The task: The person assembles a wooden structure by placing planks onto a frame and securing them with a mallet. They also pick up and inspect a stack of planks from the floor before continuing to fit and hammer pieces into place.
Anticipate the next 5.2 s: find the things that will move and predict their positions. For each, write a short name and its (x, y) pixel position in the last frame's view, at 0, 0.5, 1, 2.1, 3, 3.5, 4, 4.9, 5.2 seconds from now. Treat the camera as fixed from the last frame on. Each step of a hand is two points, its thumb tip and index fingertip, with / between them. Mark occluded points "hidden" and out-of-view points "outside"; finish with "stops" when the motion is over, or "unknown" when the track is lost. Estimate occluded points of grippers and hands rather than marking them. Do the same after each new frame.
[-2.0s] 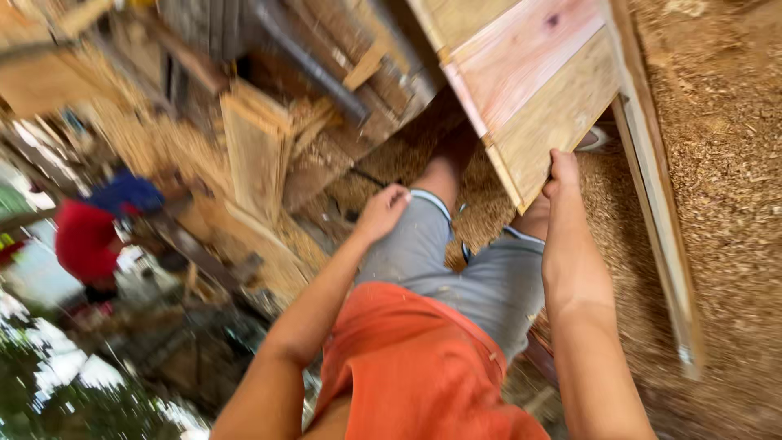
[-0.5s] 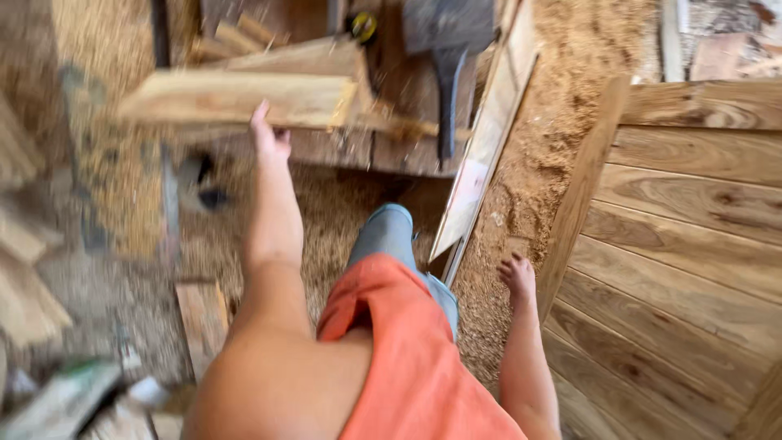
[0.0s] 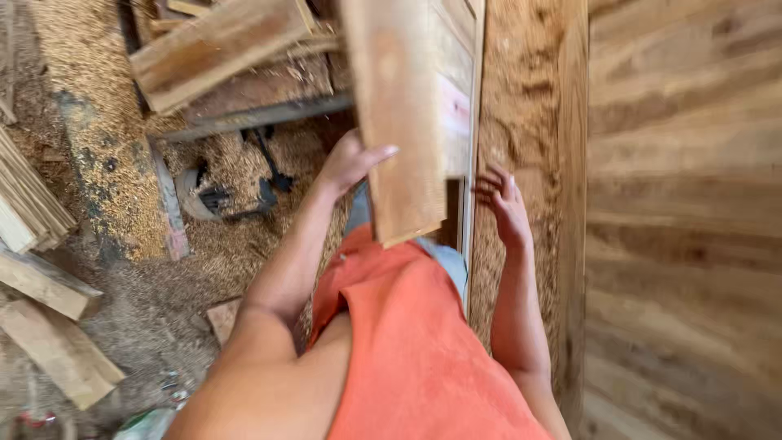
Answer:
orange-brown wooden plank: (396, 110) (470, 296) (429, 227) (465, 215) (466, 208) (506, 206) (501, 202) stops
left hand: (394, 155)/(392, 136) (468, 293)/(464, 295) (399, 152)/(387, 157) (464, 140)/(452, 144) (458, 138)/(446, 141) (475, 238)/(487, 245) (466, 220)/(473, 224) (466, 204)/(480, 213) (471, 207)/(483, 215)
right hand: (497, 190)/(494, 169) (473, 305)/(465, 296) (408, 253)/(416, 249) (436, 247)/(445, 246) (434, 225)/(442, 224) (436, 220)/(441, 221) (441, 216)/(446, 216) (451, 200)/(447, 204) (456, 200)/(451, 205)

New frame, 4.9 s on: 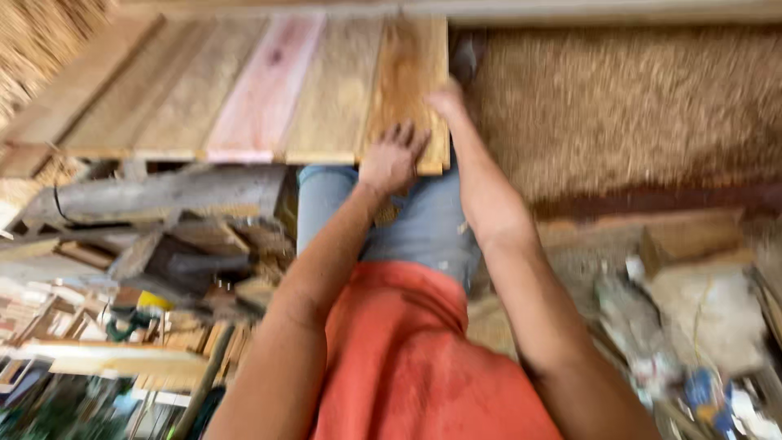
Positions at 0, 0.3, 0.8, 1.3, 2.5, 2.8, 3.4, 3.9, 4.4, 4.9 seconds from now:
orange-brown wooden plank: (408, 93) (409, 98) (405, 84) (412, 101) (409, 124) (407, 135) stops
brown plank with pale edges: (270, 304) (270, 304) (270, 304) (270, 304) (270, 304) (270, 304) (313, 332) (295, 310) (284, 304) (282, 306)
long thin wooden strip: (254, 261) (254, 261) (254, 261) (254, 261) (254, 261) (258, 264) (266, 270) (273, 275) (308, 291) (491, 188)
left hand: (411, 160)/(426, 128) (413, 162)/(428, 130) (413, 155)/(423, 121) (422, 153)/(429, 124) (314, 286)/(308, 287) (296, 264)/(283, 268) (331, 282)/(312, 300) (327, 289)/(299, 305) (323, 299)/(296, 311) (391, 233)/(381, 221)
right hand: (418, 97)/(425, 95) (419, 88)/(427, 86) (441, 81)/(445, 76) (559, 6)/(551, 15) (438, 143)/(437, 153) (436, 153)/(435, 158) (317, 249)/(303, 250) (289, 247)/(281, 251) (370, 270)/(355, 261) (494, 193)/(507, 159)

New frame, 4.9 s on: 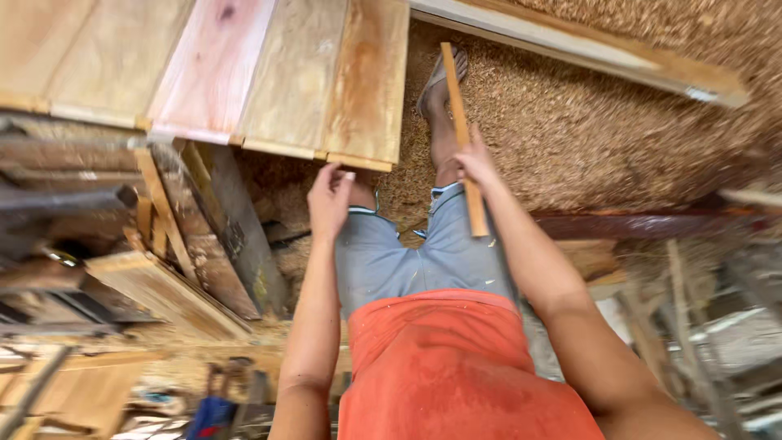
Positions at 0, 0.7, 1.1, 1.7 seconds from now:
long thin wooden strip: (463, 138) (409, 132) (396, 127) (395, 103)
left hand: (345, 176)/(333, 163) (368, 159)/(362, 155) (386, 166)/(382, 140) (396, 124)/(408, 85)
right hand: (456, 156)/(471, 123) (399, 160)/(419, 128) (388, 145)/(409, 121) (388, 75)/(409, 63)

